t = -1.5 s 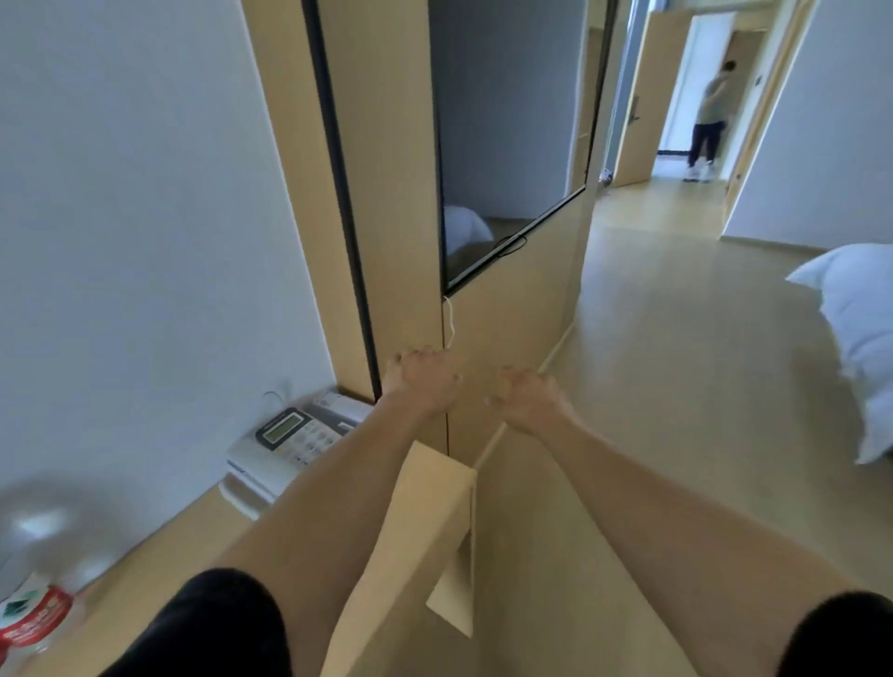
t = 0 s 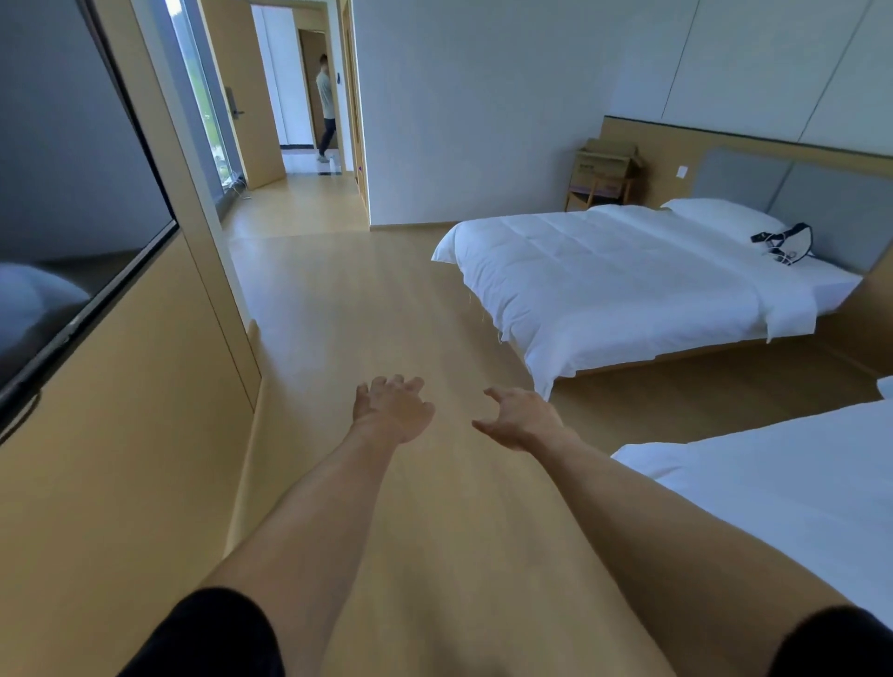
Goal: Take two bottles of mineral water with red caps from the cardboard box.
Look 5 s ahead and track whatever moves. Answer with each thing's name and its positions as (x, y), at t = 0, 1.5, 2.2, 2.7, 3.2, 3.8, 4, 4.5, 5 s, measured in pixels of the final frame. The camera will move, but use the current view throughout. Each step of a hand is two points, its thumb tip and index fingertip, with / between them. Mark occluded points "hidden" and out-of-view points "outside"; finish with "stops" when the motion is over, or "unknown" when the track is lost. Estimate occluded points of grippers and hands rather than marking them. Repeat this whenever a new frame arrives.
left hand: (428, 399)/(418, 381) (418, 230)/(414, 228) (408, 205)/(404, 205) (409, 187)/(405, 188) (402, 173)/(399, 173) (399, 166)/(399, 166) (399, 161)/(398, 162) (411, 153)/(411, 154) (430, 145)/(431, 146)
right hand: (474, 418)/(487, 387) (442, 234)/(449, 229) (421, 209)/(426, 206) (423, 192)/(426, 190) (413, 176)/(419, 175) (408, 168)/(412, 166) (407, 164)/(411, 163) (419, 157)/(424, 156) (435, 150)/(442, 150)

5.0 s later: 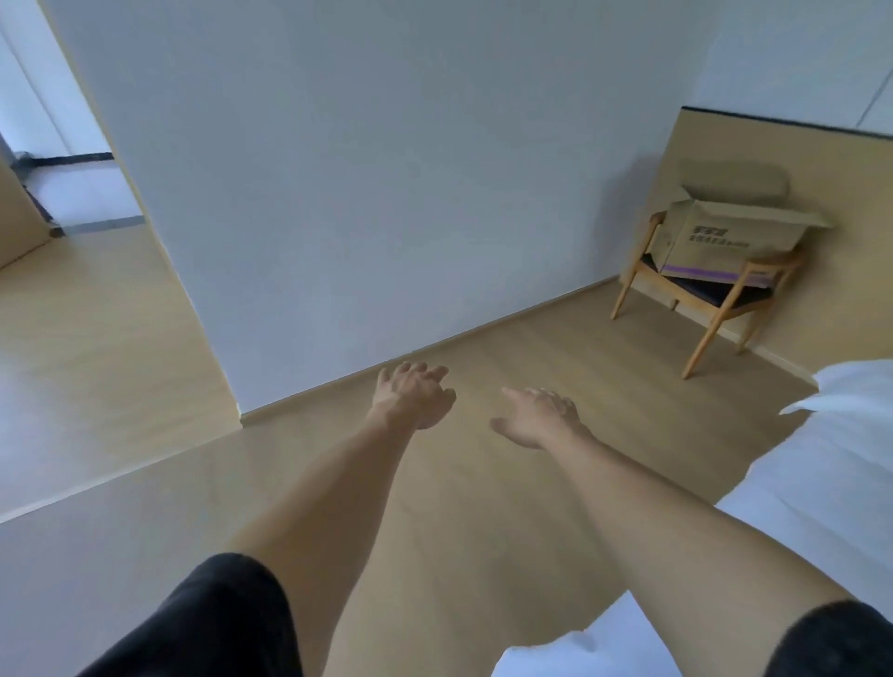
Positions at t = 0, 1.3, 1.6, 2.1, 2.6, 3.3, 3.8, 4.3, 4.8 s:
left hand: (447, 386)/(442, 366) (668, 253)/(666, 252) (707, 238)/(707, 240) (745, 221)/(745, 223) (771, 193)/(768, 195) (775, 186)/(771, 186) (757, 199)/(751, 201) (750, 217)/(744, 215) (747, 228)/(741, 226)
right hand: (488, 420)/(504, 390) (689, 270)/(705, 266) (730, 250)/(749, 247) (759, 228)/(778, 228) (793, 197)/(805, 197) (799, 188)/(809, 184) (777, 200)/(783, 198) (764, 218)/(767, 215) (756, 234)/(757, 227)

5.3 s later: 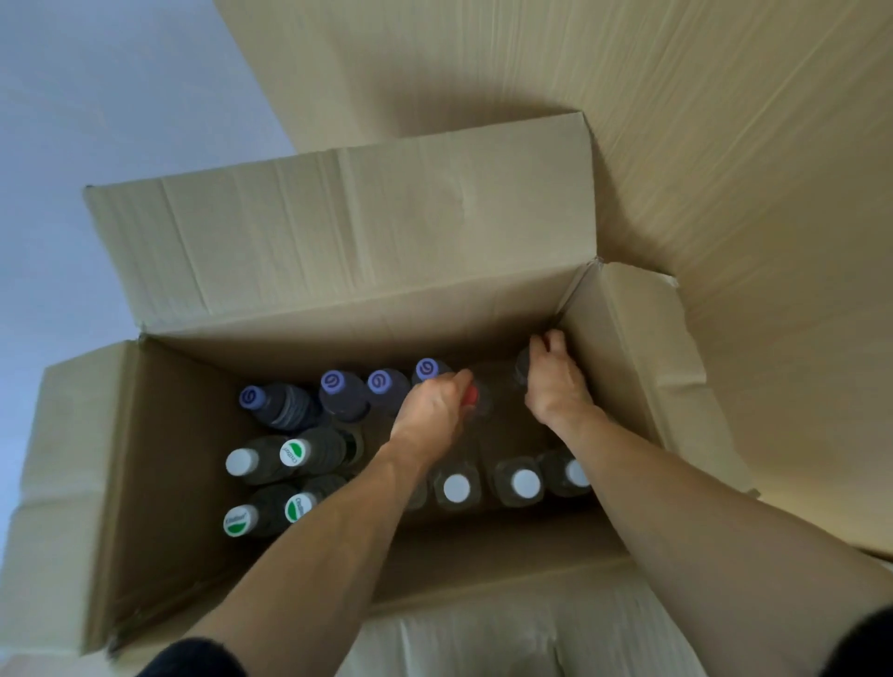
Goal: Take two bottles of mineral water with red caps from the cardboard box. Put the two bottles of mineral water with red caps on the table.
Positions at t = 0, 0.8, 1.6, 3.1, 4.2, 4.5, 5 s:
red-capped water bottle with red and white label: (473, 401) (458, 430) (406, 405) outside hidden hidden hidden
smaller red-capped water bottle with red label: (526, 366) (509, 398) (509, 375) outside hidden hidden hidden
left hand: (469, 402)/(466, 385) (466, 440)/(470, 411) (408, 376)/(402, 370) outside unknown
right hand: (535, 387)/(537, 340) (512, 407)/(505, 368) (496, 386)/(509, 351) outside unknown

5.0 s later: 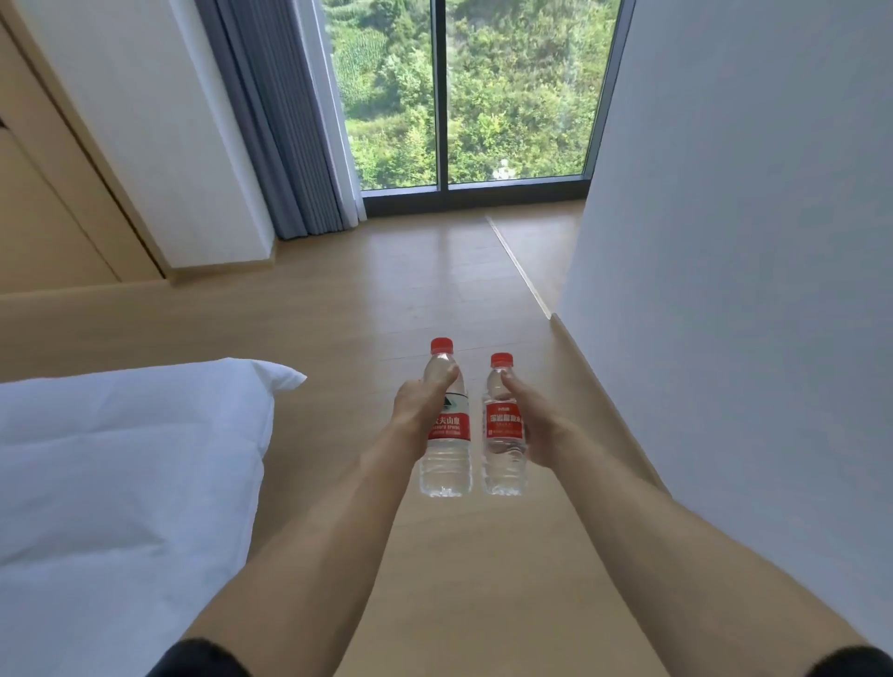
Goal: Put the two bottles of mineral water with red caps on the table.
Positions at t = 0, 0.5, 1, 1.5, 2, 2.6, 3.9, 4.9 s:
red-capped water bottle with red and white label: (445, 420) (407, 368) (348, 285) (309, 258) (291, 213) (270, 188) (103, 167) outside
smaller red-capped water bottle with red label: (504, 426) (458, 368) (391, 281) (347, 256) (328, 216) (298, 192) (125, 162) outside
left hand: (459, 368)/(450, 389) (405, 321)/(409, 340) (349, 246)/(351, 268) (311, 230)/(311, 245) (286, 181)/(291, 208) (266, 160)/(269, 180) (87, 144)/(85, 163) outside
right hand: (495, 370)/(481, 395) (445, 322)/(436, 349) (377, 247)/(375, 271) (334, 228)/(334, 249) (312, 195)/(314, 210) (283, 174)/(287, 187) (101, 147)/(109, 160) outside

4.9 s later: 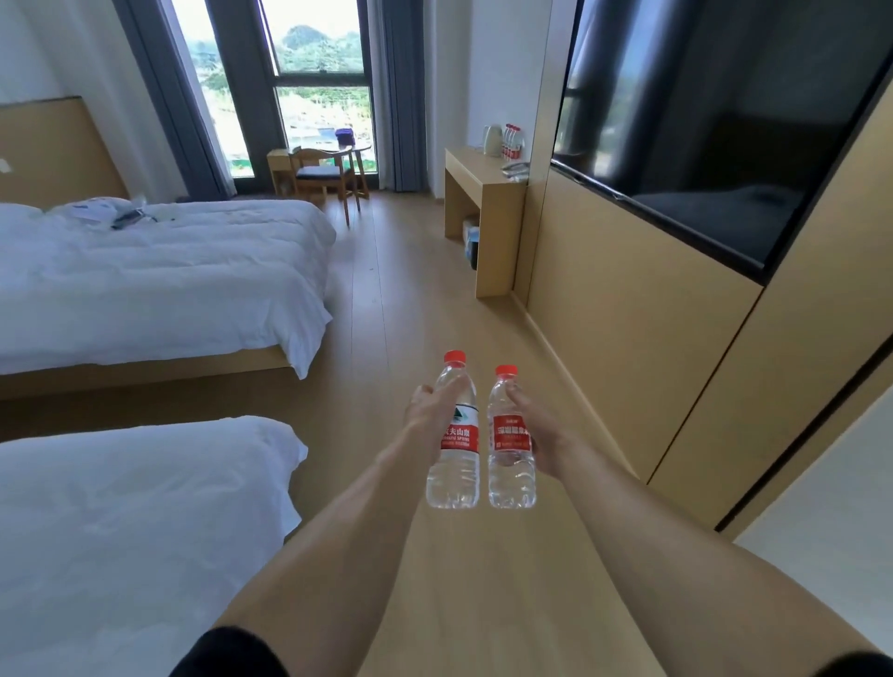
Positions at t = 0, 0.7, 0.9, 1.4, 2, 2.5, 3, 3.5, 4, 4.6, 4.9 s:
red-capped water bottle with red and white label: (453, 433) (446, 299) (445, 284) (422, 243) (397, 216) (394, 191) (401, 181) (398, 168) (399, 161) (415, 149) (425, 147)
smaller red-capped water bottle with red label: (509, 438) (481, 300) (478, 287) (451, 247) (422, 215) (416, 196) (420, 185) (414, 168) (415, 167) (429, 154) (437, 151)
left hand: (468, 380)/(450, 398) (454, 263)/(440, 279) (452, 253)/(438, 265) (428, 215)/(421, 230) (404, 194)/(399, 205) (399, 173)/(394, 181) (405, 164)/(401, 172) (401, 152)/(399, 161) (405, 151)/(402, 153) (420, 138)/(417, 140) (431, 139)/(429, 140)
right hand: (501, 384)/(488, 411) (472, 264)/(465, 285) (469, 254)/(463, 275) (446, 220)/(441, 236) (418, 193)/(413, 208) (413, 176)/(412, 189) (417, 167)/(417, 179) (413, 152)/(414, 162) (414, 152)/(415, 162) (428, 141)/(430, 150) (437, 138)/(438, 146)

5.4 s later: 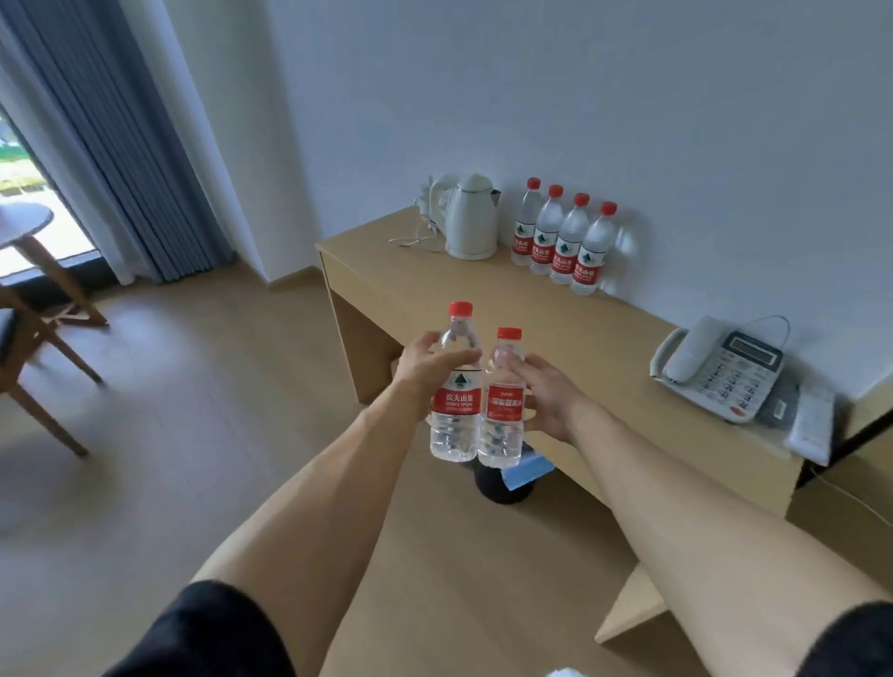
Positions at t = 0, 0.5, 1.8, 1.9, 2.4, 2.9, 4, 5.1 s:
red-capped water bottle with red and white label: (456, 385) (495, 327) (602, 272) (603, 269) (600, 272) (600, 270) (616, 257) (616, 256)
smaller red-capped water bottle with red label: (502, 401) (530, 344) (629, 291) (630, 287) (629, 291) (630, 288) (633, 286) (642, 269)
left hand: (480, 354)/(458, 338) (518, 302)/(503, 289) (614, 273)/(618, 249) (613, 273)/(619, 246) (603, 275)/(615, 253) (614, 252)/(623, 237) (629, 236)/(630, 227) (625, 230)/(632, 226)
right hand: (498, 353)/(497, 367) (534, 304)/(530, 315) (625, 279)/(642, 275) (625, 281)/(641, 272) (626, 284)/(642, 276) (626, 277)/(646, 274) (633, 278)/(651, 277) (644, 261)/(660, 250)

